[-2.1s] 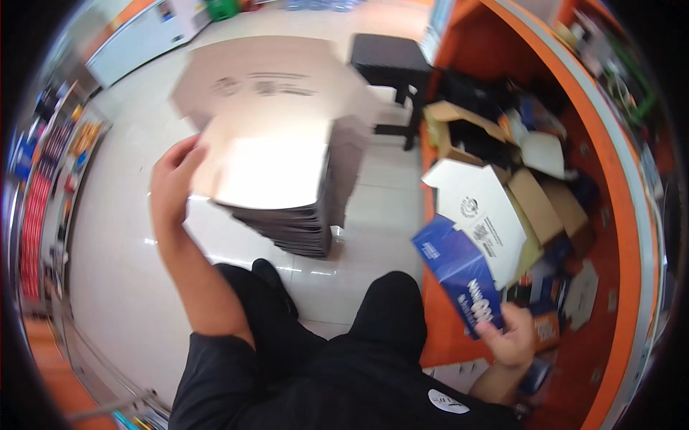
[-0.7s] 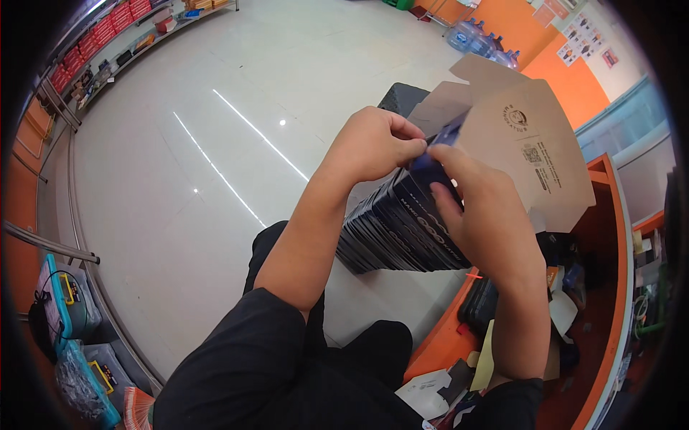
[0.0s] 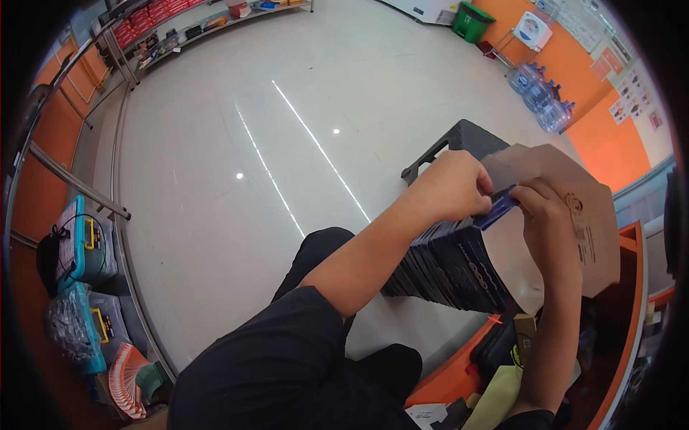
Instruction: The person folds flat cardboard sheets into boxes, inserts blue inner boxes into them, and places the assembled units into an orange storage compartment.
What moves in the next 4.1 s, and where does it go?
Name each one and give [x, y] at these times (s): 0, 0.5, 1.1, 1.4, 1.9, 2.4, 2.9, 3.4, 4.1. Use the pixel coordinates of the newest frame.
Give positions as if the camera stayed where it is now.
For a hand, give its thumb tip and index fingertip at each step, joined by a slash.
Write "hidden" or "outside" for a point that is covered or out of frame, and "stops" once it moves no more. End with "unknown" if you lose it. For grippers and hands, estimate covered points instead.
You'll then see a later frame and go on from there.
tall stack of nested blue food boxes: [441, 269] [450, 275] [414, 270] [426, 254] [411, 237] [429, 266] [415, 263] [420, 259] [420, 259]
blue cardboard food box: [522, 236] [526, 241] [486, 237] [470, 185] [437, 154] [455, 205] [480, 217] [516, 231] [516, 231]
blue cardboard food box: hidden hidden hidden hidden hidden [566, 377] [436, 385] [460, 387] [458, 393]
left hand: [483, 202]/[480, 192] [493, 199]/[488, 190] [467, 156]/[457, 153] [448, 140]/[451, 143] [413, 107]/[418, 114] [446, 139]/[447, 144] [467, 156]/[470, 153] [447, 412]/[483, 394] [470, 363]/[480, 356]
right hand: [524, 203]/[514, 187] [517, 204]/[510, 191] [491, 324]/[521, 298] [484, 355]/[493, 355] [532, 416]/[541, 415] [562, 396]/[568, 391] [451, 400]/[449, 400] [464, 398]/[475, 388] [492, 416]/[500, 413]

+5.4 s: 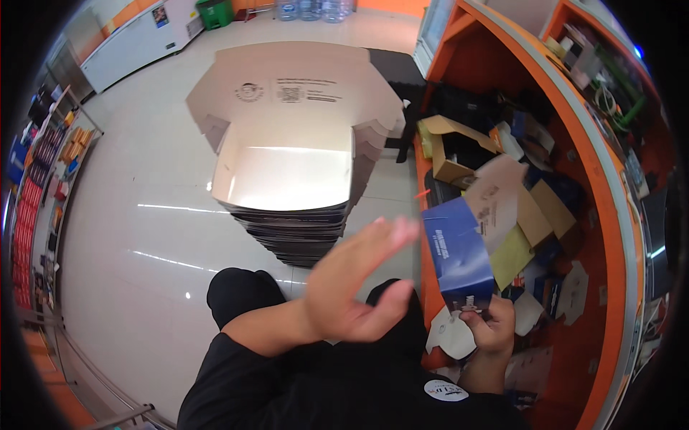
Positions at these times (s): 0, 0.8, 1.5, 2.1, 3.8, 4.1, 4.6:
tall stack of nested blue food boxes: [293, 231] [302, 226] [299, 227] [331, 222] [324, 224] [310, 228] [304, 224]
blue cardboard food box: [285, 156] [266, 162] hidden hidden hidden hidden hidden
blue cardboard food box: [468, 242] [310, 99] [267, 137] [274, 141] [292, 154] [303, 153] [280, 152]
left hand: [390, 274]/[389, 225] [220, 172]/[220, 171] [215, 173]/[219, 169] [226, 177]/[225, 166] [238, 153]/[234, 141] [231, 148]/[235, 144] [205, 151]/[222, 141]
right hand: [454, 318]/[458, 308] [320, 193]/[314, 156] [322, 195]/[250, 176] [263, 106]/[242, 113] [266, 120]/[250, 125] [394, 133]/[386, 111] [382, 224]/[386, 201]

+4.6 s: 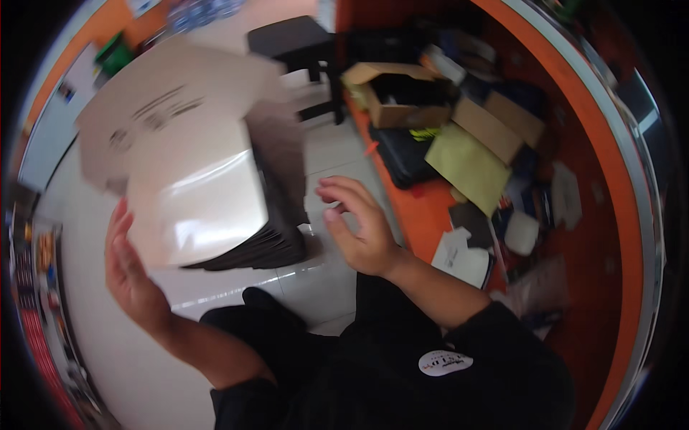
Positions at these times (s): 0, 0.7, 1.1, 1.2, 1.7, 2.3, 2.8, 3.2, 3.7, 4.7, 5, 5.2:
tall stack of nested blue food boxes: [264, 236] [246, 217] [255, 214] [253, 215] [270, 232] [224, 266] [210, 277] [205, 278] [203, 280] [205, 291] stops
blue cardboard food box: [194, 188] [155, 192] [162, 181] [158, 187] [204, 185] [196, 170] [180, 229] hidden hidden hidden hidden hidden
blue cardboard food box: [463, 261] [463, 261] [463, 261] [463, 261] [473, 224] [184, 66] [135, 168] [164, 166] [147, 172] [140, 186] [137, 191] [141, 185]
blue cardboard food box: [521, 232] [532, 254] [536, 242] stops
left hand: [121, 234]/[135, 210] [104, 245]/[115, 214] [106, 245]/[116, 211] [110, 249]/[116, 218] [148, 272]/[157, 238] [168, 242]/[164, 220] [171, 243]/[158, 227] [175, 240]/[140, 221] [173, 243]/[142, 217] [174, 247]/[144, 228] stops
right hand: [337, 213]/[331, 186] [506, 232]/[523, 232] [509, 239]/[517, 235] [495, 253]/[494, 246] [489, 260]/[491, 255] [420, 256]/[519, 104] [180, 221]/[114, 196] [214, 233]/[163, 221] [164, 229]/[125, 212] [168, 240]/[158, 233] [166, 235]/[158, 233] [177, 244]/[167, 235]

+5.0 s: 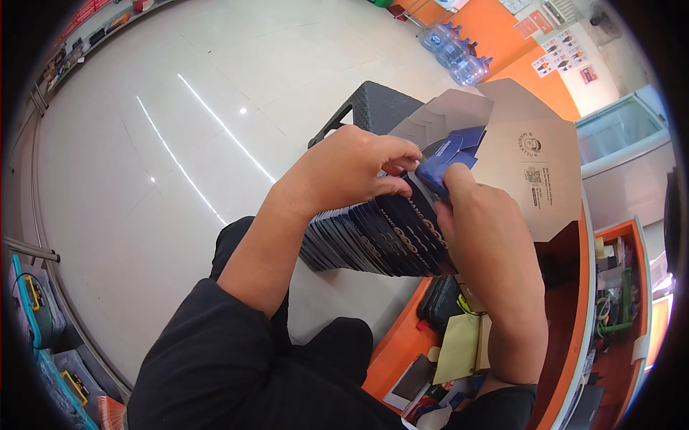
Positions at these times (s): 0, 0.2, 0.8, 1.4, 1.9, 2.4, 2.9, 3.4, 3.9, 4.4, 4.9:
tall stack of nested blue food boxes: [368, 239] [369, 234] [372, 231] [390, 228] [392, 229] [397, 234] [412, 260] [388, 242] [403, 250] [410, 264] [397, 257]
blue cardboard food box: [487, 172] [485, 171] [480, 194] [486, 198] [480, 198] [466, 209] [421, 185] [392, 135] [392, 147] [424, 198] [453, 211]
blue cardboard food box: [455, 421] [455, 421] [455, 421] [455, 421] [455, 421] [455, 421] [455, 421] [455, 421] [437, 424] [490, 326] [560, 242]
left hand: [406, 193]/[414, 156] [407, 189]/[413, 154] [422, 183]/[421, 163] [439, 161]/[429, 140] [435, 152]/[427, 138] [425, 153]/[418, 144] [398, 126]/[397, 121] [398, 111]/[401, 106] [395, 132]/[411, 133] [416, 169]/[414, 148] [434, 192]/[436, 165]
right hand: [456, 205]/[456, 196] [438, 210]/[452, 204] [479, 152]/[464, 129] [481, 155]/[468, 144] [468, 155]/[456, 148] [520, 227]/[528, 210] [455, 273]/[462, 248] [441, 330]/[441, 326] [412, 421]/[415, 421] [468, 367]/[486, 360] [543, 306]/[594, 298]

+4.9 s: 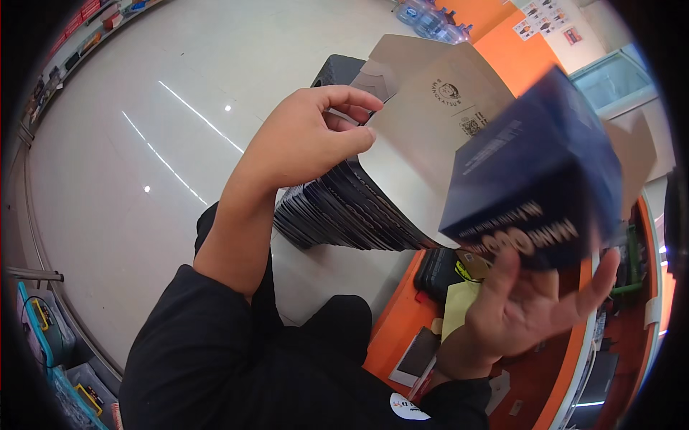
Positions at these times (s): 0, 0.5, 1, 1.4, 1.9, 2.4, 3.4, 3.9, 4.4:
tall stack of nested blue food boxes: [339, 215] [335, 209] [339, 210] [349, 211] [350, 216] [342, 214] [359, 210] [359, 203] [350, 205]
blue cardboard food box: [538, 177] [418, 139] [396, 127] [413, 134] [401, 122] [376, 115] [425, 147] [449, 149] [455, 165]
left hand: [368, 136]/[372, 109] [365, 127]/[362, 105] [370, 126]/[366, 104] [382, 144]/[377, 114] [370, 151]/[370, 120] [365, 147]/[367, 114] [393, 122]/[387, 88] [392, 122]/[392, 97] [388, 110]/[386, 93]
right hand: [524, 260]/[596, 248] [443, 228]/[399, 160] [414, 197]/[396, 126] [437, 173]/[418, 127] [403, 175]/[405, 152] [407, 181]/[394, 151] [449, 109]/[430, 100] stops

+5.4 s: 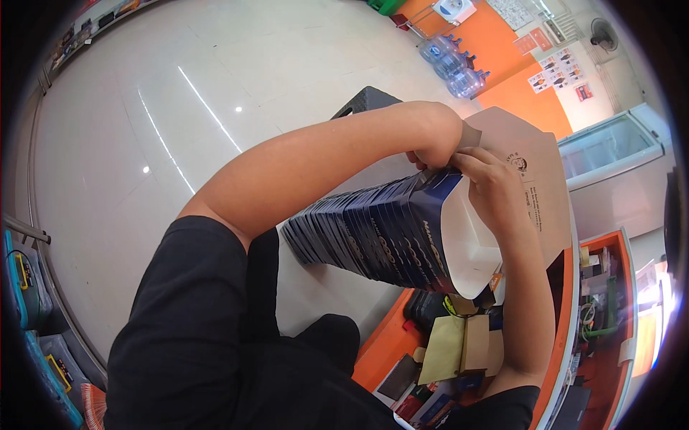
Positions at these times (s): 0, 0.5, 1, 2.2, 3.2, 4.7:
tall stack of nested blue food boxes: [361, 231] [369, 233] [374, 242] [411, 255] [358, 229] [345, 195]
blue cardboard food box: [468, 220] [464, 221] [437, 201] [432, 187] [399, 163] [401, 121]
left hand: [422, 164]/[420, 161] [420, 159]/[420, 159] [406, 146]/[400, 140] [402, 133]/[400, 126] [349, 129]/[356, 131] [297, 143]/[299, 154]
right hand: [471, 170]/[455, 162] [460, 168]/[441, 157] [500, 280]/[508, 264] [463, 252]/[471, 235] [355, 255]/[409, 247] [409, 209]/[393, 203]

